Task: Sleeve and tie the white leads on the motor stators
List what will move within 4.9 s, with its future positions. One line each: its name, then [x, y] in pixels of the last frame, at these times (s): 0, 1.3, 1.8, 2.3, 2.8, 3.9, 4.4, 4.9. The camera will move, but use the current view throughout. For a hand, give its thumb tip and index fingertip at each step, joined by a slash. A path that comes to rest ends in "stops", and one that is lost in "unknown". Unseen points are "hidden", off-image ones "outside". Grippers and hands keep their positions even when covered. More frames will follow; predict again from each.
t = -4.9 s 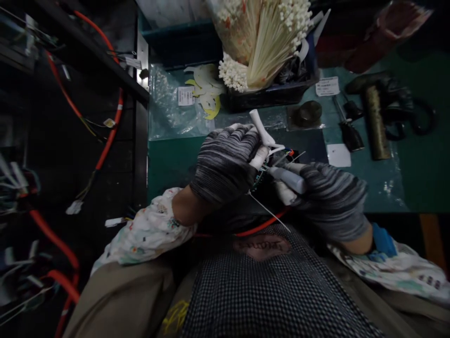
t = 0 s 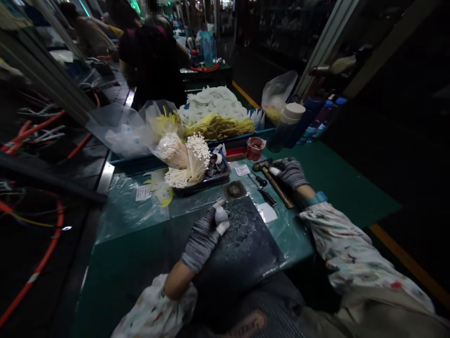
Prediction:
dark gray rag: [278, 166] [231, 206] [228, 203] [221, 201] [223, 203] [249, 185] [275, 181] [275, 181]
left hand: [227, 221]/[224, 202] [218, 216]/[218, 207] [230, 224]/[228, 213] unknown
right hand: [269, 167]/[273, 165] [231, 191]/[232, 194] [229, 195]/[232, 196] [224, 198]/[229, 199] [227, 200]/[233, 193] [258, 180]/[262, 179] [246, 202]/[241, 197] [228, 208]/[228, 206]

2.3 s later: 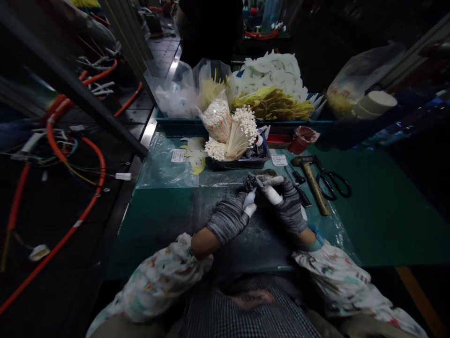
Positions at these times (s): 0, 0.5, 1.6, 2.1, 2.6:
dark gray rag: [255, 183] [255, 186] [293, 175] [328, 179] [328, 179]
right hand: [262, 181]/[262, 184] [262, 185]/[268, 179] [309, 172]/[312, 173] [282, 193]/[276, 185] [262, 192]/[260, 191]

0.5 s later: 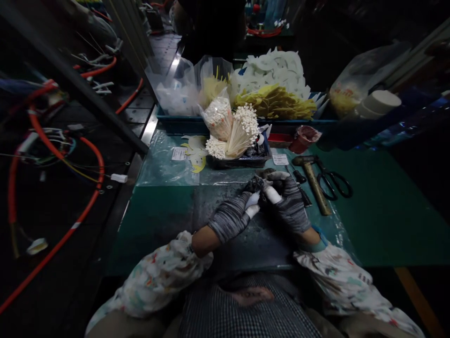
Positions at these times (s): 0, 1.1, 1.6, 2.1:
dark gray rag: [256, 185] [294, 175] [330, 179] [330, 179]
left hand: [264, 203]/[262, 201] [257, 206]/[252, 199] [262, 206]/[251, 181] [261, 207]/[247, 171]
right hand: [263, 184]/[269, 178] [310, 172]/[314, 173] [282, 192]/[277, 185] [263, 191]/[261, 190]

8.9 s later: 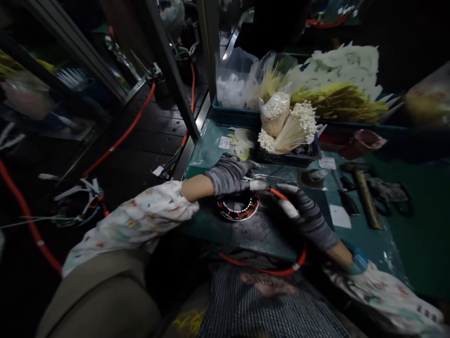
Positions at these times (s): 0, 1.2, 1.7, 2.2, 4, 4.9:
motor stator with white leads and orange cable: [238, 201] [241, 195] [234, 199] [235, 199] [235, 200] [257, 217]
left hand: [258, 184]/[256, 169] [272, 207]/[266, 192] [220, 147]/[224, 152] [241, 143]/[238, 135] unknown
right hand: [278, 200]/[273, 186] [278, 194]/[278, 193] [255, 191]/[247, 191] [239, 214]/[235, 208] [231, 210]/[224, 203] [266, 232]/[263, 217]

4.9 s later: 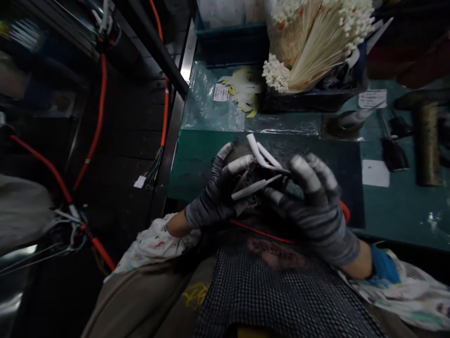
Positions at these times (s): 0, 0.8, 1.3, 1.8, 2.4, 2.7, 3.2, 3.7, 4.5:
motor stator with white leads and orange cable: [259, 183] [263, 184] [276, 179] [276, 167] [255, 150] [250, 152] [255, 149] [256, 150] [250, 156]
thin black cable tie: hidden hidden [258, 227] [256, 216] hidden hidden hidden hidden [213, 145]
white cable tie: hidden hidden hidden hidden hidden hidden [285, 172] [263, 179] [267, 166]
left hand: [250, 200]/[253, 161] [269, 205]/[242, 163] [274, 195]/[270, 155] [270, 186]/[268, 140] [254, 169]/[254, 164] [246, 174]/[258, 161] [261, 180]/[258, 167] [262, 175]/[260, 165] [265, 175]/[259, 169]
right hand: [271, 197]/[263, 183] [265, 190]/[284, 152] unknown

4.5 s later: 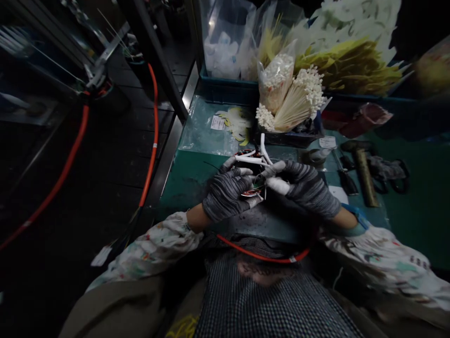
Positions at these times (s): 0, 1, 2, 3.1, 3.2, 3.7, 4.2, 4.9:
white cable tie: [264, 188] hidden [278, 182] [277, 166] [277, 165] [281, 165] [275, 166] [273, 164]
white cable tie: hidden hidden hidden [261, 213] [252, 202] [251, 189] [263, 173] [284, 147]
left hand: [259, 196]/[253, 191] [258, 197]/[257, 188] [243, 199]/[240, 191] [250, 202]/[245, 191] [249, 201]/[245, 190] [248, 201]/[244, 193] [248, 201]/[246, 193] [247, 196]/[247, 194]
right hand: [262, 181]/[262, 179] [256, 157]/[247, 157] [264, 126]/[267, 121] [279, 233]/[258, 224] [266, 223]/[253, 213] [254, 179]/[245, 184] [256, 193]/[250, 192] [245, 179]/[236, 181]

